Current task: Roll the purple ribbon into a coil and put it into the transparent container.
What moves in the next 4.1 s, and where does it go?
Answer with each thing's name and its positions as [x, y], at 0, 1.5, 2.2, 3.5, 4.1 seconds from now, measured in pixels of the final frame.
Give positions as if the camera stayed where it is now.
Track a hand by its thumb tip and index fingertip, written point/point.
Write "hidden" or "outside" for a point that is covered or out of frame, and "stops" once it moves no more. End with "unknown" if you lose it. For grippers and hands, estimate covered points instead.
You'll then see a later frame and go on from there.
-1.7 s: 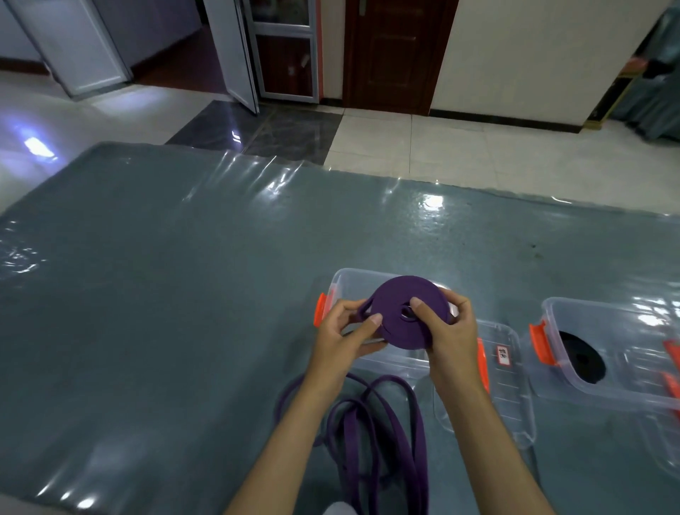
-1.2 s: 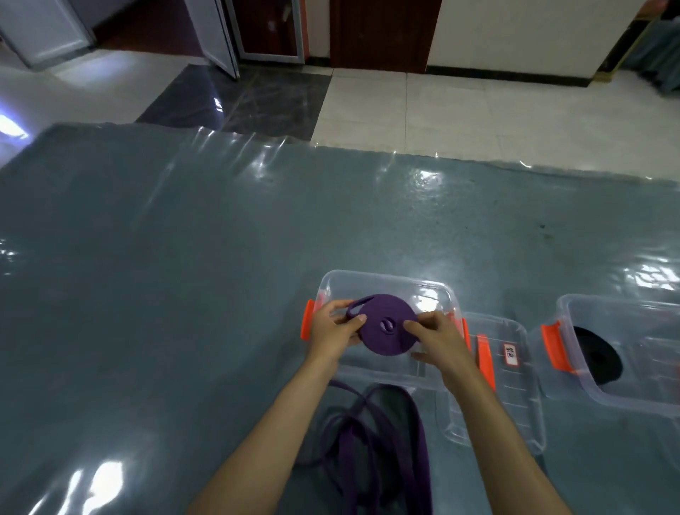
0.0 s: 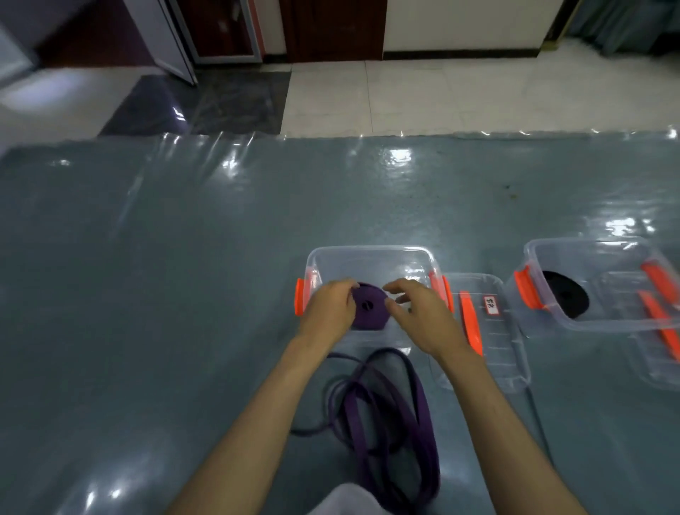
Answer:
purple ribbon: [369, 307] [368, 326] stops
purple ribbon: [385, 419] [387, 428] [386, 438] [370, 377] [364, 308]
left hand: [344, 298]/[355, 293] [398, 418]/[396, 419] [339, 378]/[332, 387] [394, 353]/[380, 317] [383, 338]/[374, 314]
right hand: [388, 303]/[384, 290] [405, 383]/[394, 358] [387, 381]/[368, 362] [389, 328]/[428, 284] [391, 304]/[409, 279]

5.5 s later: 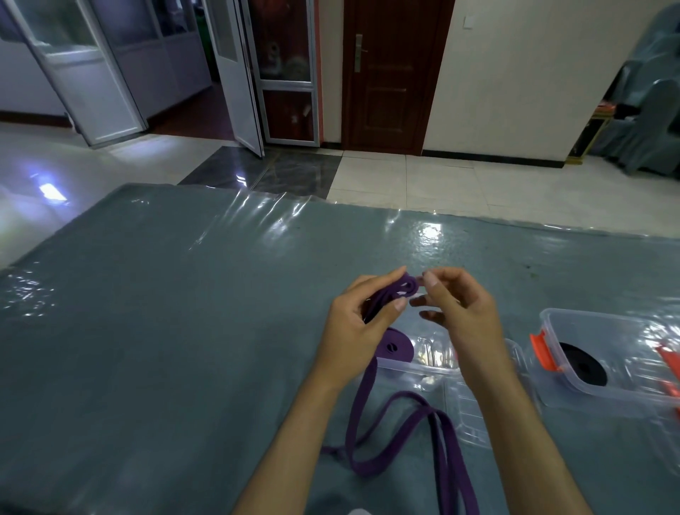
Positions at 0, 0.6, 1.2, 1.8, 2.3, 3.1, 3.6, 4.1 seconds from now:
purple ribbon: [393, 293] [382, 283] [395, 285] [401, 288] [392, 290] [399, 281] [402, 308] [398, 315]
left hand: [400, 300]/[400, 267] [381, 288]/[374, 264] [383, 278]/[395, 253] [391, 293]/[395, 268] [389, 294]/[381, 266] [405, 296]/[395, 275] [412, 321]/[395, 259] [406, 327]/[396, 298]
right hand: [427, 278]/[422, 281] [404, 290]/[406, 282] [408, 290]/[411, 286] [411, 289]/[419, 278] [403, 298]/[412, 285] [417, 289]/[421, 270] [419, 317]/[417, 291] [418, 323]/[423, 308]

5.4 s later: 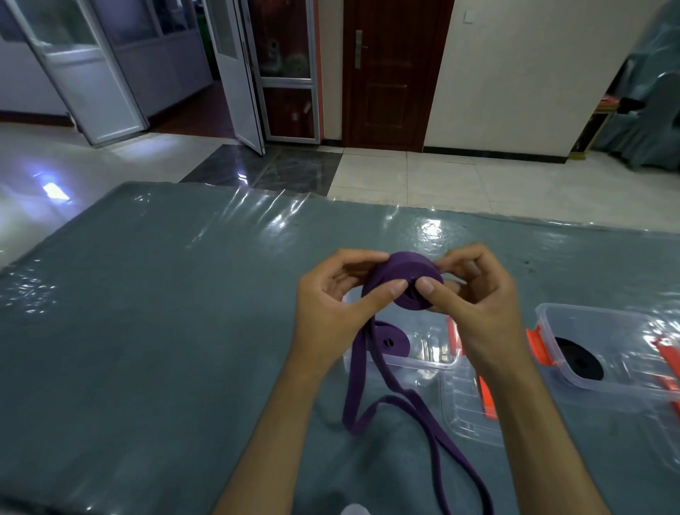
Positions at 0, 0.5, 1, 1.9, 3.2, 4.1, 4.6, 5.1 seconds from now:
purple ribbon: [407, 280] [373, 271] [367, 254] [382, 262] [380, 270] [371, 276] [361, 286] [366, 275]
left hand: [401, 284]/[386, 252] [363, 263]/[351, 245] [355, 253]/[340, 230] [356, 259]/[351, 233] [350, 277]/[350, 235] [350, 275]/[341, 237] [346, 258]/[341, 243] [345, 276]/[343, 240]
right hand: [423, 282]/[437, 263] [387, 280]/[397, 237] [377, 265]/[393, 225] [399, 267]/[411, 232] [385, 266]/[407, 233] [388, 273]/[398, 246] [375, 272]/[388, 252] [385, 275]/[388, 230]

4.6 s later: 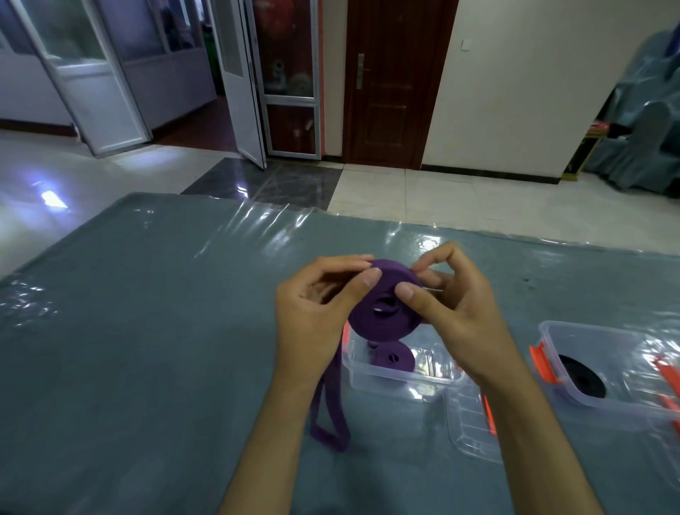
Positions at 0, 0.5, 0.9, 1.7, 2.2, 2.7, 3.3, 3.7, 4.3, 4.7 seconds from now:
purple ribbon: [386, 302] [390, 292] [385, 293] [389, 311] [395, 310] [389, 323] [388, 314] [384, 321] [392, 324] [393, 324]
left hand: [372, 275]/[367, 260] [369, 292]/[368, 257] [356, 298]/[357, 256] [365, 300]/[375, 271] [366, 297]/[371, 271] [369, 309]/[361, 281] [362, 301]/[360, 277] [360, 305]/[363, 285] [367, 318]/[365, 286] [368, 314]/[365, 283]
right hand: [400, 289]/[410, 269] [409, 292]/[412, 249] [401, 302]/[411, 267] [393, 313]/[406, 276] [402, 307]/[428, 287] [396, 330]/[423, 301] [405, 313]/[407, 259] [402, 318]/[404, 262] [406, 316]/[408, 286] [399, 321]/[412, 290]

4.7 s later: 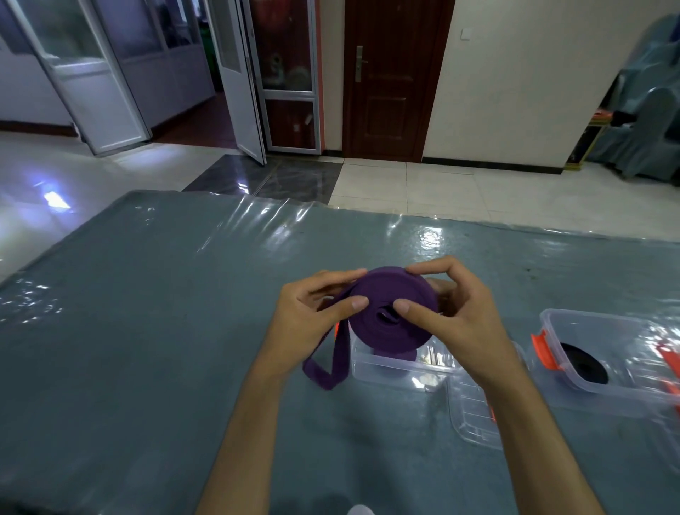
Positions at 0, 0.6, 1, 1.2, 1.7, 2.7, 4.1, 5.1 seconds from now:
purple ribbon: [391, 310] [398, 325] [413, 299] [418, 295] [431, 294] [394, 324] [410, 319] [405, 304]
left hand: [366, 301]/[363, 271] [366, 305]/[360, 294] [360, 326]/[360, 296] [354, 340]/[355, 313] [321, 332]/[329, 317] [369, 314]/[371, 286] [379, 321]/[378, 288] [370, 306]/[372, 282]
right hand: [397, 306]/[410, 276] [396, 321]/[395, 283] [421, 292]/[437, 266] [424, 284]/[443, 265] [436, 284]/[459, 268] [390, 321]/[401, 293] [425, 310]/[425, 277] [411, 297]/[427, 275]

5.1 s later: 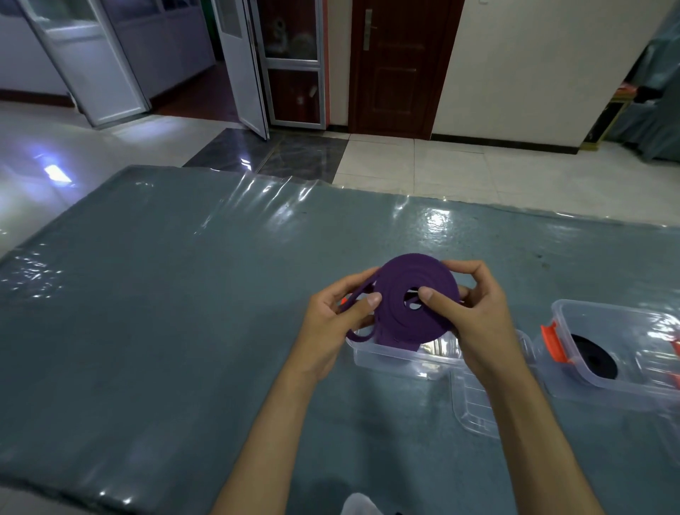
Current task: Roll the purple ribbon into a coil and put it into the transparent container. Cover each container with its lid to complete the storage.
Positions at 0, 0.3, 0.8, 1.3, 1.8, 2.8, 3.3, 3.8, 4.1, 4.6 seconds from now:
purple ribbon: [414, 298] [417, 300] [423, 307] [416, 315] [401, 329] stops
clear lid with orange handle: [478, 395] [478, 395] [478, 395] [478, 395] [478, 395] [497, 379] [495, 386] [514, 421] [524, 449] [531, 420]
left hand: [376, 299]/[378, 273] [387, 297]/[375, 297] [393, 308]/[386, 302] [395, 306]/[397, 298] [380, 314]/[386, 313] [372, 377]/[379, 341] [358, 391]/[375, 341] [357, 395]/[377, 339] [362, 392]/[380, 340] [354, 379]/[377, 343]
right hand: [422, 293]/[439, 266] [427, 290]/[441, 264] [434, 302]/[452, 294] [415, 322]/[431, 311] [405, 340]/[406, 339] [493, 380]/[493, 363] [489, 379]/[500, 373] [510, 421]/[517, 423] [519, 456]/[532, 452] [525, 429]/[538, 419]

